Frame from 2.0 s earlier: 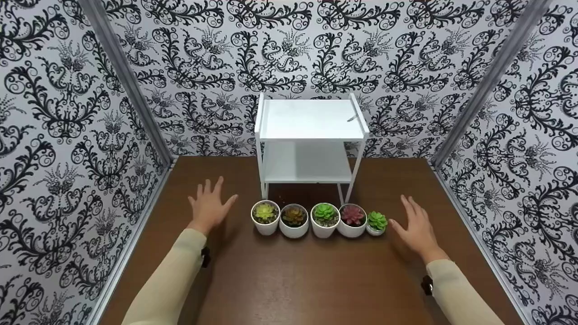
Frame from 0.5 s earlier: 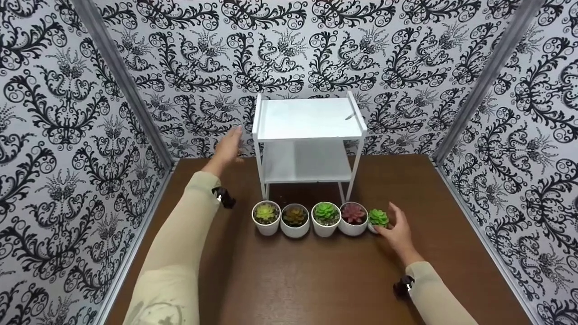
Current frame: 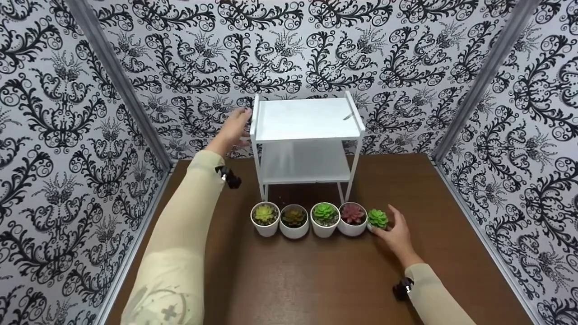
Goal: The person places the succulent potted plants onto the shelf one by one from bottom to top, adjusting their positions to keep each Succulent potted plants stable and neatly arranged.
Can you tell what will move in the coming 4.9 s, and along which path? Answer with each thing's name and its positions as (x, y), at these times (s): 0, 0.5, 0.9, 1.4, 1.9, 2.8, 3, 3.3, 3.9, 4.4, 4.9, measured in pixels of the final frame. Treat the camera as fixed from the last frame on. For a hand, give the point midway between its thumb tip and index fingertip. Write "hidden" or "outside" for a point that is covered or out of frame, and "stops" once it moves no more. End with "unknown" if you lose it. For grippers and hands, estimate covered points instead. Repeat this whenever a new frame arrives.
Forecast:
small green succulent in white pot: (377, 222) (377, 222) (377, 222) (377, 222) (377, 221) (377, 222) (377, 222) (379, 221) (381, 215) (379, 210) (373, 203)
left hand: (250, 110) (264, 106) stops
right hand: (383, 219) (381, 219) (381, 220) (380, 221) (379, 222) (378, 225) (378, 226) (379, 225) (383, 219) (380, 213) (375, 207)

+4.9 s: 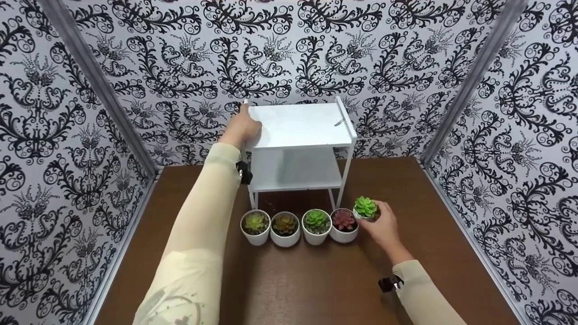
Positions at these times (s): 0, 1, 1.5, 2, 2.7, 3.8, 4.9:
small green succulent in white pot: (365, 209) (358, 202) (354, 199) (350, 196) (342, 195) (338, 190) (337, 185)
right hand: (366, 213) (358, 206) (355, 203) (351, 200) (343, 198) (339, 193) (338, 188)

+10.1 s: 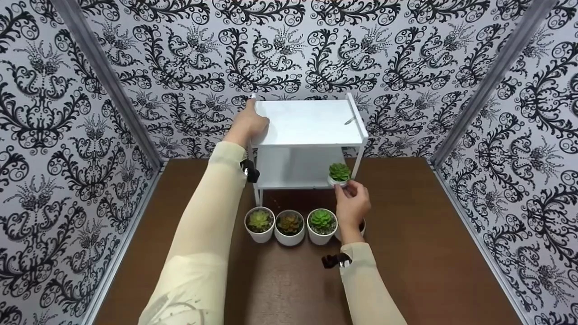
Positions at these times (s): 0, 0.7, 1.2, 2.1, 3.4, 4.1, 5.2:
right hand: (344, 186) (344, 186) (343, 187) (348, 193) (354, 203) (352, 212) (353, 225)

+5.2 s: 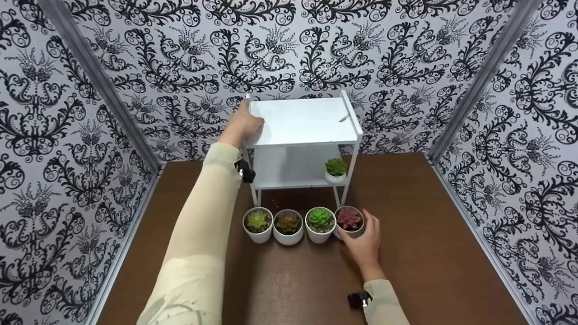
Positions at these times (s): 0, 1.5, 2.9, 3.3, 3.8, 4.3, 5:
red succulent in round white pot: (349, 223) (348, 222) (350, 223) (351, 222) (355, 221) (356, 218) (356, 213)

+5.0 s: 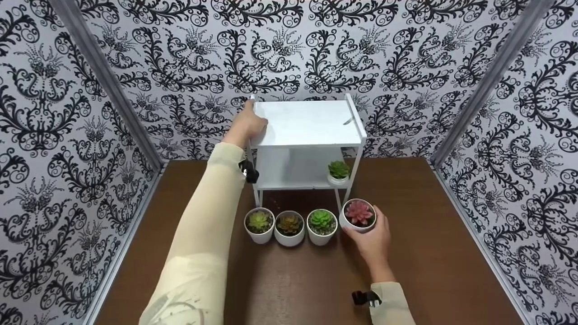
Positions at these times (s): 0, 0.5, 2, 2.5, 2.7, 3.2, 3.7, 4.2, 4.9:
red succulent in round white pot: (358, 216) (355, 212) (339, 204) (335, 198) (333, 196) (329, 194) (325, 191) (323, 189) (318, 187)
right hand: (360, 219) (357, 217) (342, 208) (338, 201) (336, 200) (331, 198) (327, 196) (325, 193) (320, 191)

